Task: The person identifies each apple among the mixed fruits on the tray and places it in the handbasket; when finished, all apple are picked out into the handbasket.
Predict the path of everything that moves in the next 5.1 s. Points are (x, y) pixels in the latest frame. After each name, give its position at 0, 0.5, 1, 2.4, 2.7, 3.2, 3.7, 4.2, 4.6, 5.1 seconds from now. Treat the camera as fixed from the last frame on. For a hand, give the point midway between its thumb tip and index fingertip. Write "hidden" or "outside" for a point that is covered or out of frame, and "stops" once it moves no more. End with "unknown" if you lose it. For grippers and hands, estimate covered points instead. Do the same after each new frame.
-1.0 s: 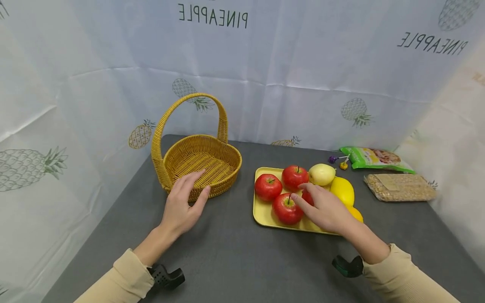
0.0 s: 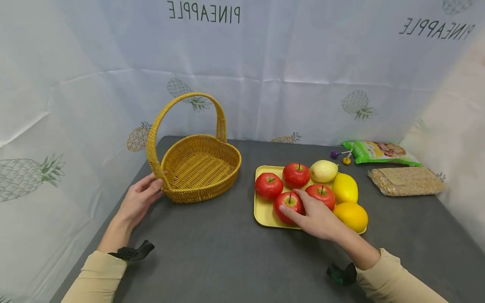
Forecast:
yellow wicker handbasket: (198, 165) (201, 165) (214, 166) stops
red apple: (289, 208) (288, 210) (288, 211) (278, 180) (267, 173) (252, 169) (243, 163) (233, 158) (227, 153) (219, 151)
left hand: (161, 177) (171, 182) (185, 184) (187, 186) stops
right hand: (288, 201) (288, 209) (289, 210) (282, 178) (270, 171) (255, 166) (245, 161) (235, 157) (227, 150) (219, 148)

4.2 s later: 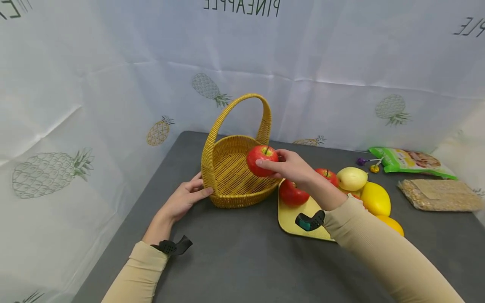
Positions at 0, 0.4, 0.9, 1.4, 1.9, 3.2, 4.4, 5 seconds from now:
red apple: (262, 161) (256, 155) (247, 152) (246, 151) (244, 151) (237, 155) stops
right hand: (265, 159) (256, 151) (247, 149) (246, 149) (244, 149) (236, 151) (250, 153) (263, 154)

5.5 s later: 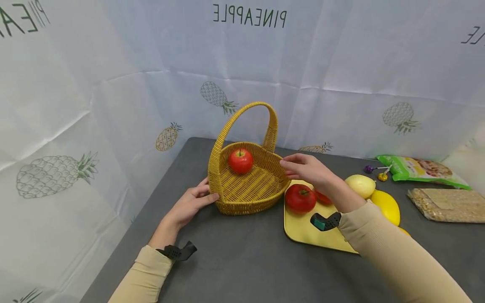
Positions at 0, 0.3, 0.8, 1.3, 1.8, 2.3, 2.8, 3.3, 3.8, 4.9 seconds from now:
right hand: (283, 163) (294, 164) (306, 172) (307, 181) (306, 190) (305, 196) (305, 195) (305, 199) (301, 203) (305, 190)

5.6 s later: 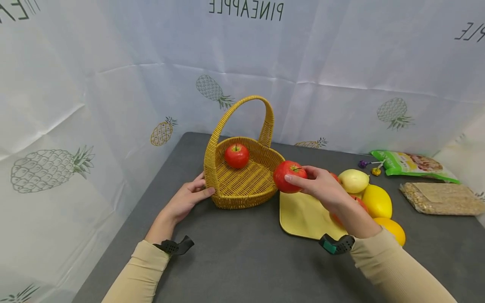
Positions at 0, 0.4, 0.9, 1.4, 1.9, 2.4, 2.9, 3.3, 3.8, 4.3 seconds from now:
red apple: (289, 177) (286, 174) (277, 166) (275, 161) (269, 158) (261, 160) (255, 160) (258, 160) (259, 164) (258, 166)
right hand: (293, 174) (287, 170) (278, 162) (275, 157) (269, 153) (260, 156) (254, 157) (256, 157) (258, 159) (256, 161)

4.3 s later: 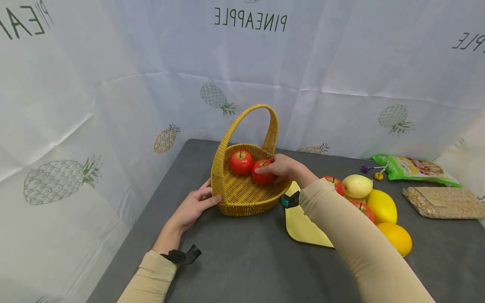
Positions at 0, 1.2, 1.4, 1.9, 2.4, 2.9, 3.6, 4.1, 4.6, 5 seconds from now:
right hand: (262, 167) (275, 171) (279, 176) (288, 191) (300, 196) (320, 189) (352, 187) (365, 193) (368, 195) (364, 204)

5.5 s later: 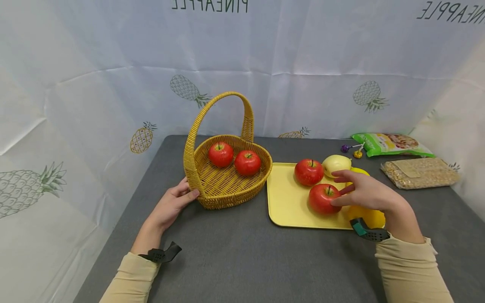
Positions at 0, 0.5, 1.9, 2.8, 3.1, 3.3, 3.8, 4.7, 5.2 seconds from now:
red apple: (324, 199) (313, 201) (292, 204) (283, 203) (280, 198) (278, 195) (272, 193) (252, 174) (244, 167)
right hand: (332, 189) (319, 194) (292, 201) (284, 201) (281, 197) (278, 196) (275, 193) (257, 174) (247, 167)

